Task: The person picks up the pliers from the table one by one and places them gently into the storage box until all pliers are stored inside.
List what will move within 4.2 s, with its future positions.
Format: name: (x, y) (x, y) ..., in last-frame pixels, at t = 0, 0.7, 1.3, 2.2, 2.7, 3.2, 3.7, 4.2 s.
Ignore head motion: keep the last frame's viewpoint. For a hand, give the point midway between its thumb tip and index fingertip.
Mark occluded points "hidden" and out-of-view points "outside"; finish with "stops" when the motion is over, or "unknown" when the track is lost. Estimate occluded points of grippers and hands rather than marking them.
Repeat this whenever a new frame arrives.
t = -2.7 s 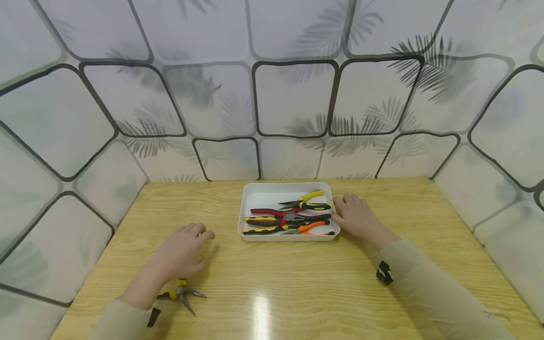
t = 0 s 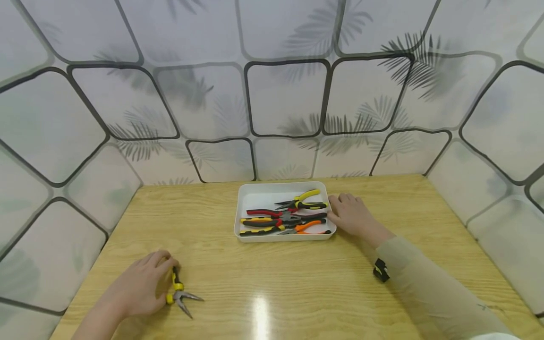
yellow and black needle-nose pliers: (175, 293) (175, 293) (175, 294) (182, 283) (185, 279) (185, 273) (188, 267) (192, 262)
left hand: (174, 279) (174, 287) (172, 292) (181, 283) (182, 279) (181, 271) (184, 267) (189, 262)

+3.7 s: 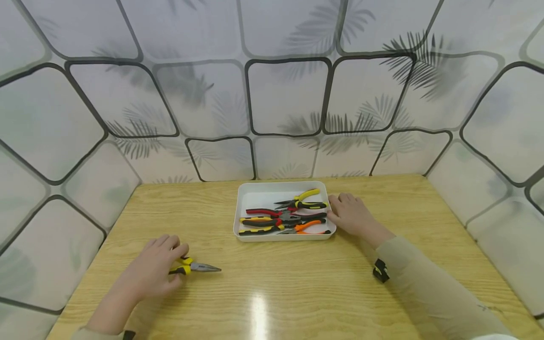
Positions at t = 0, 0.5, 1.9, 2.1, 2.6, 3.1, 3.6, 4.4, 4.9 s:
yellow and black needle-nose pliers: (187, 266) (190, 261) (209, 252) (211, 250) (217, 246) (221, 243) (227, 237) (235, 232) (240, 227)
left hand: (183, 266) (187, 262) (204, 252) (206, 250) (211, 245) (215, 241) (221, 237) (228, 232) (233, 228)

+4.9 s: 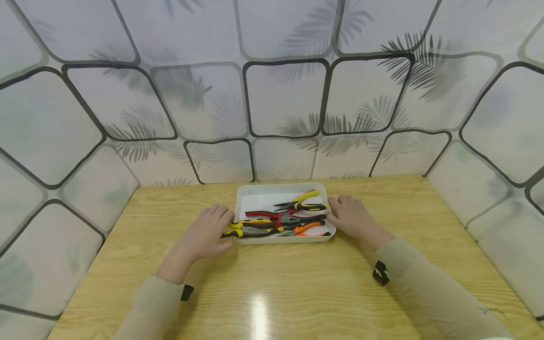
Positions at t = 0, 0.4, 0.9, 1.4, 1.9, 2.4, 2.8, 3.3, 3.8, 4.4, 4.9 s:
yellow and black needle-nose pliers: (239, 230) (242, 226) (248, 221) (253, 214) (257, 211) (261, 206) (266, 204) (268, 202) stops
left hand: (232, 230) (235, 227) (242, 222) (247, 216) (252, 212) (257, 208) (262, 205) (265, 204) (269, 203) stops

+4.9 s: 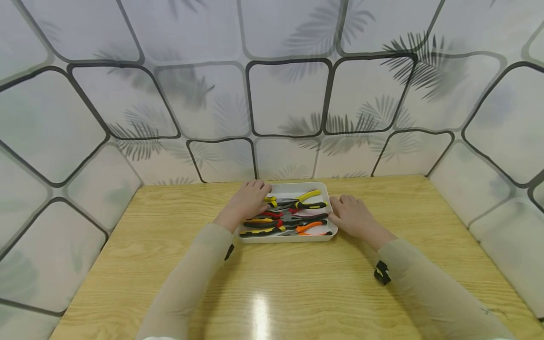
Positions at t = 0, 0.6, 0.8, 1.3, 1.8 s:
left hand: (271, 200) (265, 201) (264, 202) (257, 208) (246, 213)

